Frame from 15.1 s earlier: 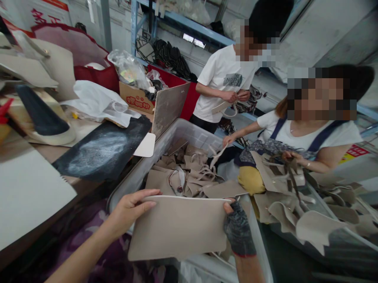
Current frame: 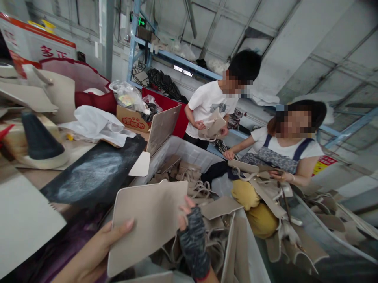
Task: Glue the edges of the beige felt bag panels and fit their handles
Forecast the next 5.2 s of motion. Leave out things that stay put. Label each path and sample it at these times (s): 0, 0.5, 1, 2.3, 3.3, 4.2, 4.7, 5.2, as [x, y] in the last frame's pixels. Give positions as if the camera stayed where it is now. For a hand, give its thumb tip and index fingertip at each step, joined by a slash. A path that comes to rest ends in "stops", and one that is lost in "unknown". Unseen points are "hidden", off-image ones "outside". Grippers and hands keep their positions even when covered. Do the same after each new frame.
beige felt bag panel: [148, 222] [162, 206] [167, 204] [166, 229] [148, 245] [148, 245] [147, 242] [150, 226]
left hand: [138, 220]/[140, 217] [124, 197]/[133, 196] [159, 201]/[160, 194] unknown

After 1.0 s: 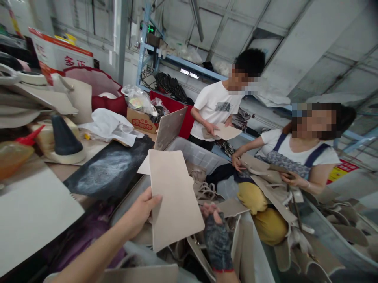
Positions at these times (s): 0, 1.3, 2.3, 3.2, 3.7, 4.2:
beige felt bag panel: [173, 198] [173, 222] [157, 231] [157, 231] [156, 229] [159, 215]
right hand: [213, 212]/[209, 207] [213, 193]/[211, 197] [171, 199]/[167, 198] [167, 193]/[166, 196] [169, 194]/[164, 199] [174, 193]/[170, 195]

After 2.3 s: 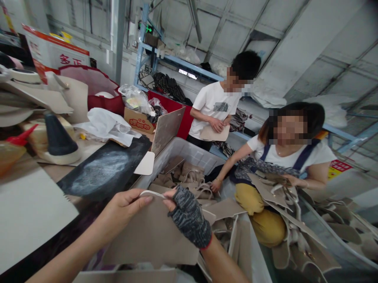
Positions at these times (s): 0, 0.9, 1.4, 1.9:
beige felt bag panel: [152, 233] [152, 233] [152, 231] [154, 217]
left hand: [154, 198]/[156, 201] [163, 194]/[162, 202] [159, 192]/[160, 202] [151, 188]/[152, 189]

